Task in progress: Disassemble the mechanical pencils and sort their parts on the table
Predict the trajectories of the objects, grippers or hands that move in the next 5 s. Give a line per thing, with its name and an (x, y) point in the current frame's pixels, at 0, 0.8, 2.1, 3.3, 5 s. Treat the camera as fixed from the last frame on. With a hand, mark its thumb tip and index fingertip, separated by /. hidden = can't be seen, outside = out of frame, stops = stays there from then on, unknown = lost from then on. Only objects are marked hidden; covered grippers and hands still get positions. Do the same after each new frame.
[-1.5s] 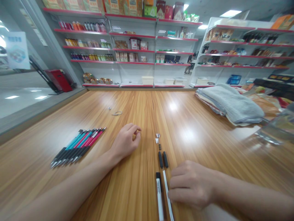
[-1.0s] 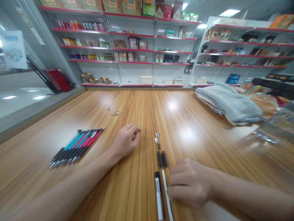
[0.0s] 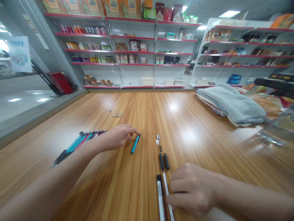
teal pencil barrel: (136, 144) (147, 185) (153, 197) (155, 199) (155, 194)
left hand: (132, 136)/(138, 136) (144, 175)/(148, 182) (148, 190)/(150, 178) (151, 190)/(151, 179) (141, 170)/(143, 163)
right hand: (177, 203)/(175, 202) (177, 202)/(177, 202) (176, 205)/(177, 202) (176, 213)/(173, 200) (176, 213)/(172, 200)

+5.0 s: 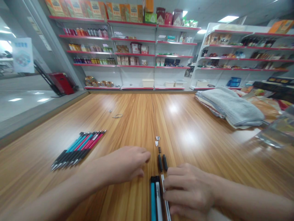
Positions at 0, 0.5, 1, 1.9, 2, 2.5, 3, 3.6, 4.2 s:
red mechanical pencil: (92, 146) hidden hidden (146, 130) (144, 130) (148, 133) (150, 134) stops
black pencil grip section: hidden hidden hidden (156, 134) (154, 132) (158, 136) (162, 135) (163, 137) (161, 137)
right hand: (174, 214)/(170, 201) (178, 184)/(175, 185) (179, 128)/(178, 135) (166, 134)/(161, 136) (165, 135)/(162, 138) (163, 135)/(164, 142) (167, 131)/(169, 141) (168, 133)/(172, 144) (166, 135)/(167, 143)

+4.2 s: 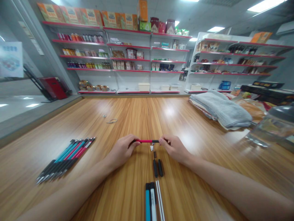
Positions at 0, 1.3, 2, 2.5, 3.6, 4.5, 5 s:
red mechanical pencil: (145, 141) (146, 143) (145, 145) (145, 147) (141, 152) stops
black pencil grip section: (156, 141) (159, 142) (158, 142) (157, 145) (152, 152) (154, 153) (155, 154)
left hand: (139, 143)/(140, 143) (140, 146)/(143, 141) (141, 146)/(139, 150) (143, 150)/(143, 149) (146, 155)/(145, 157) (146, 158)/(150, 155) (150, 157)/(149, 158)
right hand: (161, 140)/(162, 147) (162, 138)/(167, 151) (161, 138)/(167, 150) (161, 142)/(164, 152) (157, 152)/(162, 157) (159, 152)/(163, 158) (159, 155)/(166, 161)

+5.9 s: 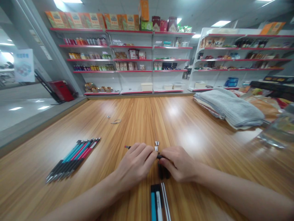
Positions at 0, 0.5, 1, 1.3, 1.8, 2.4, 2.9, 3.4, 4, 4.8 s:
red mechanical pencil: (145, 152) (145, 153) (146, 159) (146, 158) (146, 155) (145, 156) (148, 154) (145, 157) stops
left hand: (154, 159)/(156, 157) (155, 161)/(156, 160) (151, 161)/(148, 165) (151, 159)/(149, 164) (152, 158)/(148, 161) (151, 154)/(146, 166) (152, 155)/(150, 156) (153, 158)/(149, 161) (156, 160)/(154, 160) (154, 160)/(156, 158)
right hand: (162, 162)/(168, 165) (161, 164)/(166, 167) (160, 163)/(166, 166) (160, 160)/(166, 163) (162, 157)/(167, 162) (162, 155)/(164, 158) (161, 155)/(163, 153) (163, 154)/(170, 161) (164, 155)/(170, 162) (162, 156)/(167, 161)

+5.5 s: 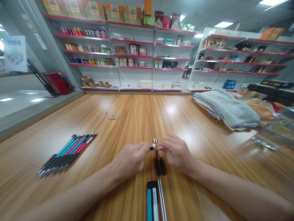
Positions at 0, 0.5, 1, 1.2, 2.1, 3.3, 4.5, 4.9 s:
red mechanical pencil: (137, 152) (131, 147) (130, 148) (131, 148) (133, 148) (134, 149) (135, 148) (138, 146)
silver pencil tip cone: (159, 148) (161, 133) (162, 139) (162, 139) (158, 141) stops
black pencil grip section: (151, 149) (144, 140) (145, 143) (145, 144) (147, 146) (148, 148) (150, 147) (152, 144)
left hand: (143, 152)/(147, 154) (146, 143)/(145, 143) (145, 145)/(145, 146) (145, 146)/(145, 146) (147, 148)/(150, 147) (148, 150)/(152, 148) (149, 150)/(152, 144) (150, 148)/(150, 148)
right hand: (162, 146)/(162, 152) (163, 134)/(160, 133) (164, 141)/(160, 138) (164, 140)/(161, 139) (160, 141)/(160, 141) (159, 140)/(159, 141) (158, 147)/(158, 143) (158, 144)/(162, 149)

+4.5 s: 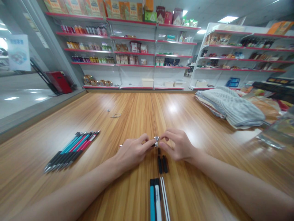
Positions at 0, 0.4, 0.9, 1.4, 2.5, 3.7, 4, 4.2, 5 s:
black pencil grip section: (153, 145) (154, 142) (156, 142) (156, 143) (161, 140) (168, 146) (177, 162) (176, 167) (179, 152)
left hand: (151, 148)/(155, 142) (152, 146)/(153, 146) (152, 147)/(152, 147) (152, 147)/(153, 146) (149, 147)/(151, 147) (151, 150)/(146, 154) stops
right hand: (160, 145)/(160, 141) (160, 142)/(164, 147) (160, 144)/(161, 144) (160, 144)/(162, 145) (161, 144)/(160, 141) (168, 142)/(168, 143) (180, 166)/(171, 159) (177, 165)/(172, 162) (182, 147)/(176, 153)

